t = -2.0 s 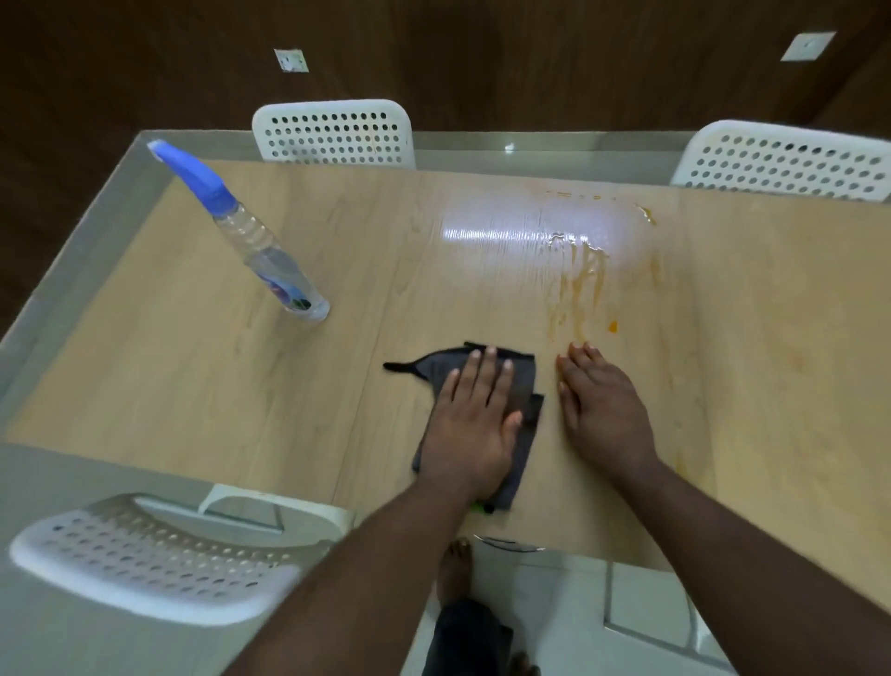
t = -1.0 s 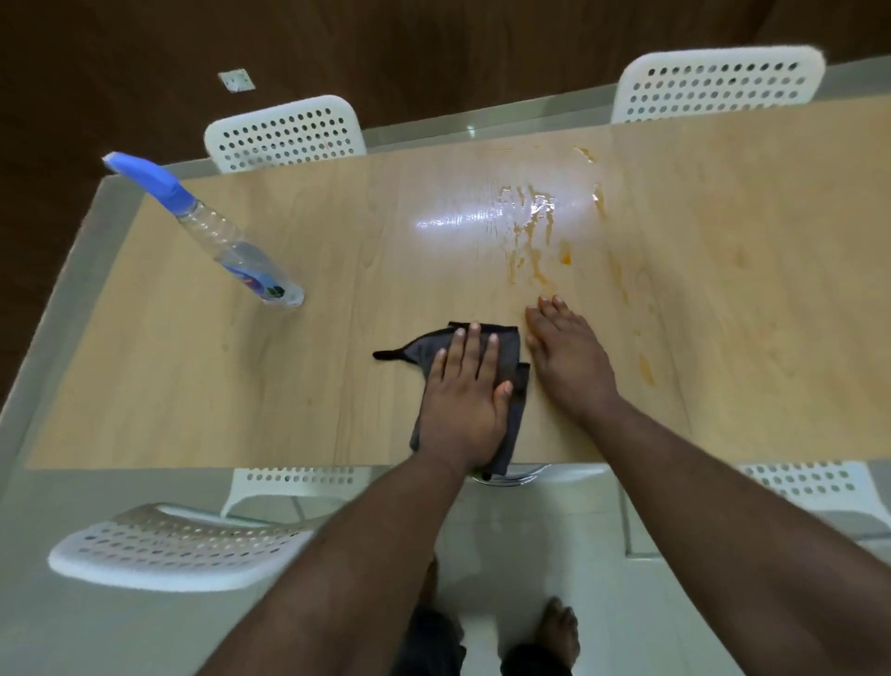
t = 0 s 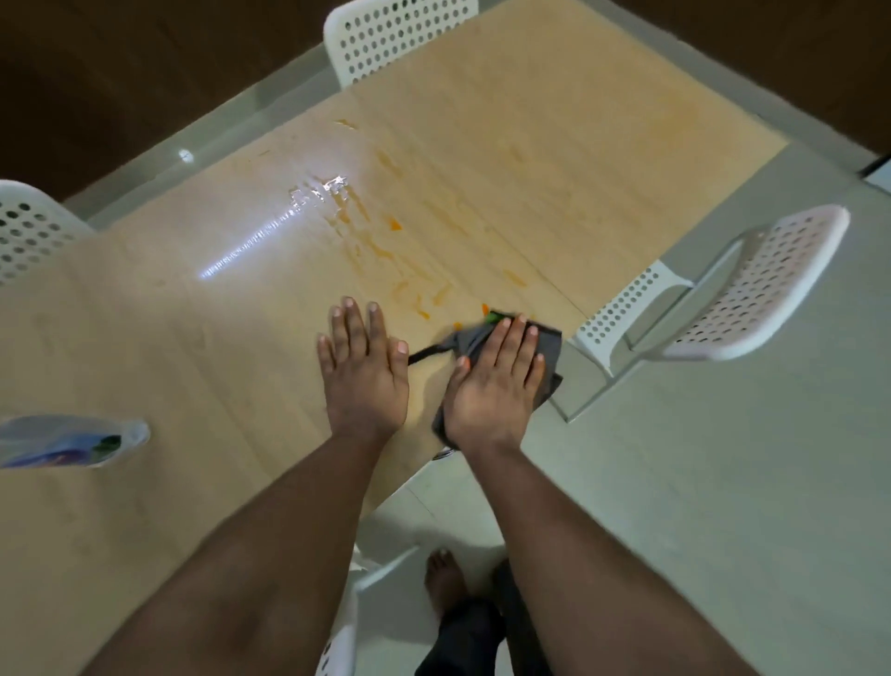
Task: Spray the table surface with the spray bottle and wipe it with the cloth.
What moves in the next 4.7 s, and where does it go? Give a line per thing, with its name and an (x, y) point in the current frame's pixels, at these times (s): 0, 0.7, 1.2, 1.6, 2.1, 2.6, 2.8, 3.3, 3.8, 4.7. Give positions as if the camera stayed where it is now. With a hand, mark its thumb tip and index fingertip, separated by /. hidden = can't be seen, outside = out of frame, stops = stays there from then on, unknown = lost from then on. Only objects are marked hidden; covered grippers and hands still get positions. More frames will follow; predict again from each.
dark grey cleaning cloth: (498, 369) (522, 344) (552, 318) (545, 316) (545, 298) (497, 256) (500, 232) (473, 220) (416, 176) (363, 120)
left hand: (393, 346)/(367, 309) (396, 346)/(360, 307) (416, 302)/(378, 267) (419, 295)/(378, 265) (404, 271)/(362, 251) (383, 254)/(340, 239) (384, 253)/(340, 237) (339, 208)/(298, 186) (314, 196)/(275, 185) (312, 196)/(270, 184)
right hand: (471, 360)/(518, 329) (498, 328)/(548, 307) (526, 305)/(569, 282) (510, 308)/(522, 274) (511, 303)/(494, 265) (462, 261)/(443, 228) (466, 233)/(448, 205) (440, 225)/(421, 199) (383, 181)/(366, 156) (333, 115)/(326, 98)

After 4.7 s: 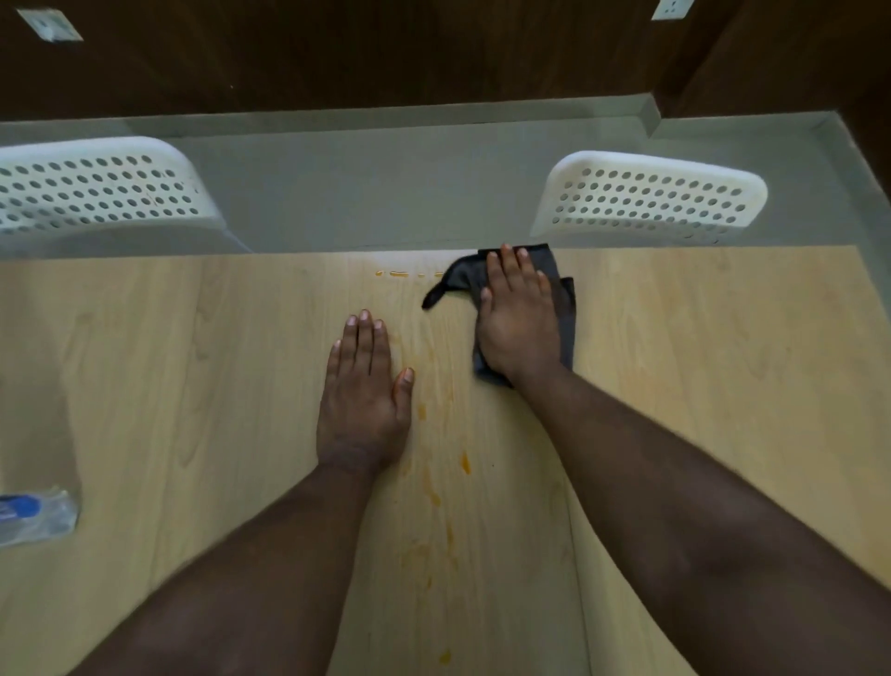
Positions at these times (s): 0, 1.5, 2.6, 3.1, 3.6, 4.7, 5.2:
dark grey cleaning cloth: (521, 309) (534, 387) (522, 580) (506, 658) (487, 637) (454, 423) (456, 358)
left hand: (403, 371)/(372, 324) (401, 369)/(371, 325) (376, 462)/(358, 405) (349, 557)/(332, 490) (347, 558)/(329, 490) (337, 379)/(328, 323) (333, 366)/(321, 316)
right hand: (492, 290)/(500, 257) (497, 373)/(491, 331) (475, 565)/(472, 506) (460, 641)/(460, 575) (442, 622)/(449, 560) (418, 405)/(427, 362) (424, 340)/(431, 302)

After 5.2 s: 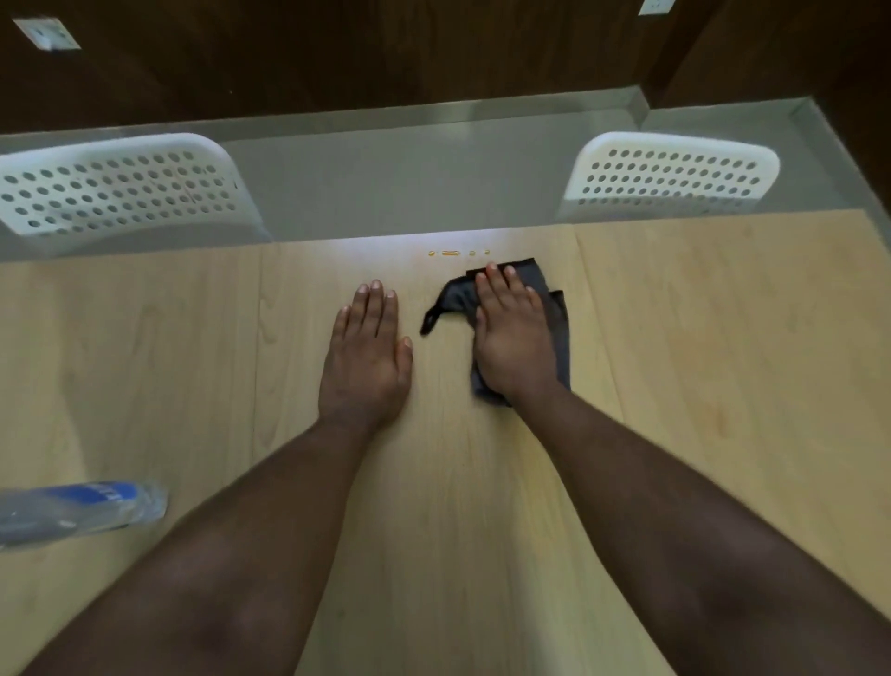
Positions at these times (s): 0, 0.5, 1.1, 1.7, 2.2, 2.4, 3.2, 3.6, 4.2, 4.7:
dark grey cleaning cloth: (515, 328) (514, 277) (489, 271) (499, 330) (533, 439) (501, 544) outside (448, 569) (433, 454) (422, 370)
left hand: (402, 340)/(385, 294) (400, 335)/(379, 289) (401, 334)/(379, 288) (396, 334)/(379, 290) (375, 503)/(356, 443) (366, 538)/(347, 474) (359, 546)/(335, 478) (342, 521)/(317, 458) (327, 388)/(311, 338) (324, 377)/(312, 332)
right hand: (485, 311)/(487, 276) (484, 258)/(487, 229) (455, 254)/(457, 223) (464, 315)/(465, 280) (495, 421)/(496, 379) (459, 537)/(451, 481) (491, 668)/(476, 605) (403, 564)/(397, 503) (391, 444)/(382, 397) (384, 358)/(381, 318)

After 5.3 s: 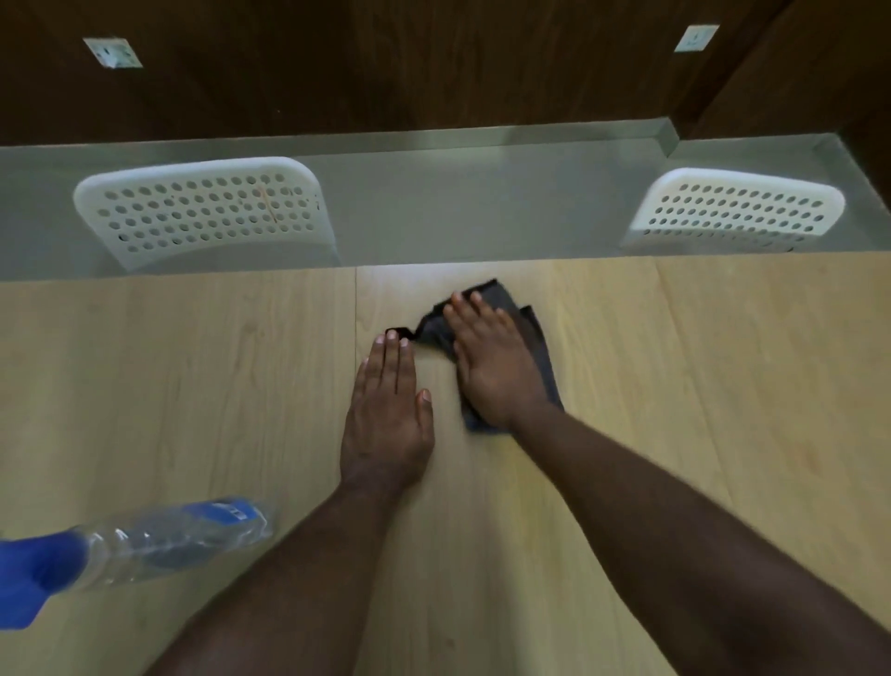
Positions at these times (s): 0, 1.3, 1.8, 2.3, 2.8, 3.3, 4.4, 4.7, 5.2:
dark grey cleaning cloth: (497, 354) (549, 665) outside (519, 639) outside outside (390, 537) (383, 448) (396, 333)
left hand: (421, 392)/(398, 343) (437, 592)/(405, 522) (437, 622)/(400, 546) (435, 622)/(400, 545) outside/(514, 631) outside (432, 528)/(393, 469) (418, 438)/(380, 386) (432, 327)/(402, 282)
right hand: (459, 343)/(452, 305) (503, 661)/(486, 594) (465, 669)/(461, 596) (477, 623)/(482, 558) (541, 643)/(520, 582) (513, 660)/(504, 586) (460, 487)/(457, 443) (469, 409)/(465, 373) (475, 398)/(476, 359)

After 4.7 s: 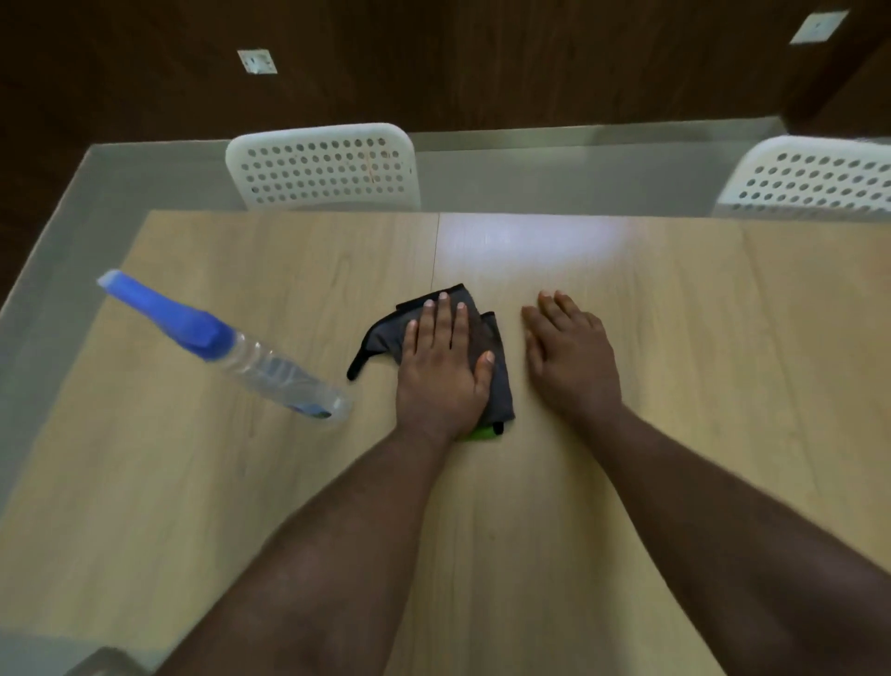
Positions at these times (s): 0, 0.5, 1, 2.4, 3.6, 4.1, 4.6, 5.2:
dark grey cleaning cloth: (450, 358) (471, 266) (508, 251) (515, 449) (511, 537) (516, 410) (534, 274) (553, 264)
left hand: (482, 351)/(453, 305) (504, 261)/(481, 222) (545, 245)/(521, 207) (564, 453)/(542, 390) (558, 539)/(522, 470) (557, 409)/(527, 355) (573, 270)/(546, 233) (592, 263)/(571, 224)
right hand: (531, 333)/(530, 305) (538, 327)/(542, 295) (547, 325)/(558, 297) (614, 463)/(606, 420) (629, 478)/(619, 427) (634, 421)/(620, 381) (643, 359)/(633, 325) (660, 357)/(654, 332)

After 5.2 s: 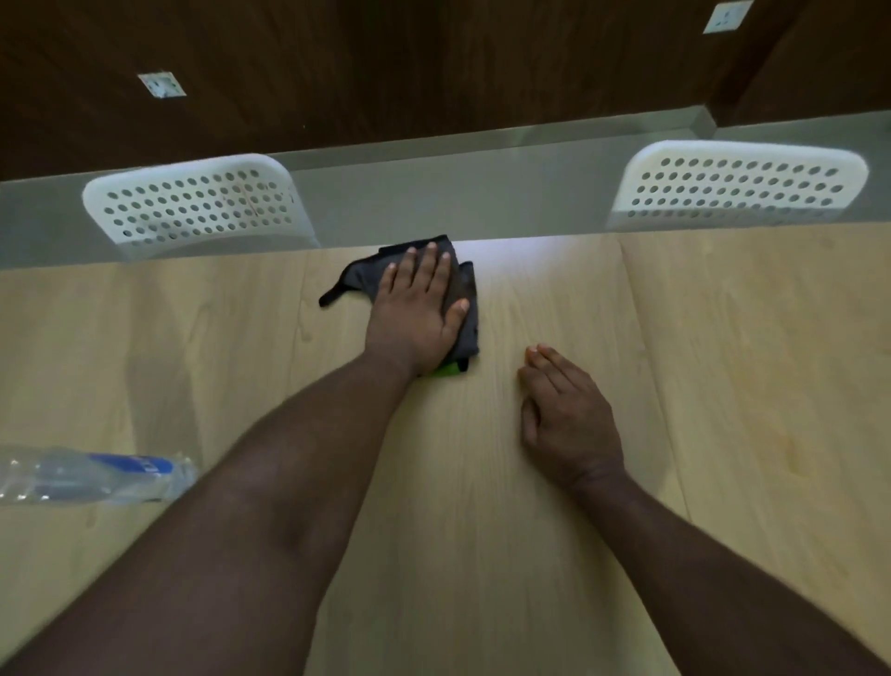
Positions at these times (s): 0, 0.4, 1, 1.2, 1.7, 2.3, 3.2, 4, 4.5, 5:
dark grey cleaning cloth: (420, 301) (447, 499) (463, 670) (392, 630) outside (481, 359) (579, 277) (631, 545) (532, 590) (614, 628)
left hand: (457, 299)/(438, 255) (494, 504)/(479, 435) outside/(496, 585) (444, 632)/(417, 551) outside/(521, 587) (525, 355)/(497, 306) (626, 276)/(604, 232) (698, 572)/(672, 486) (583, 591)/(532, 516) (675, 628)/(610, 545)
right hand: (529, 398)/(528, 366) (567, 459)/(562, 427) (583, 564)/(571, 506) (582, 567)/(571, 508) (585, 567)/(573, 515) (633, 422)/(619, 384) (661, 396)/(669, 353) (728, 478)/(718, 436) (758, 642)/(745, 578) (765, 648)/(745, 582)

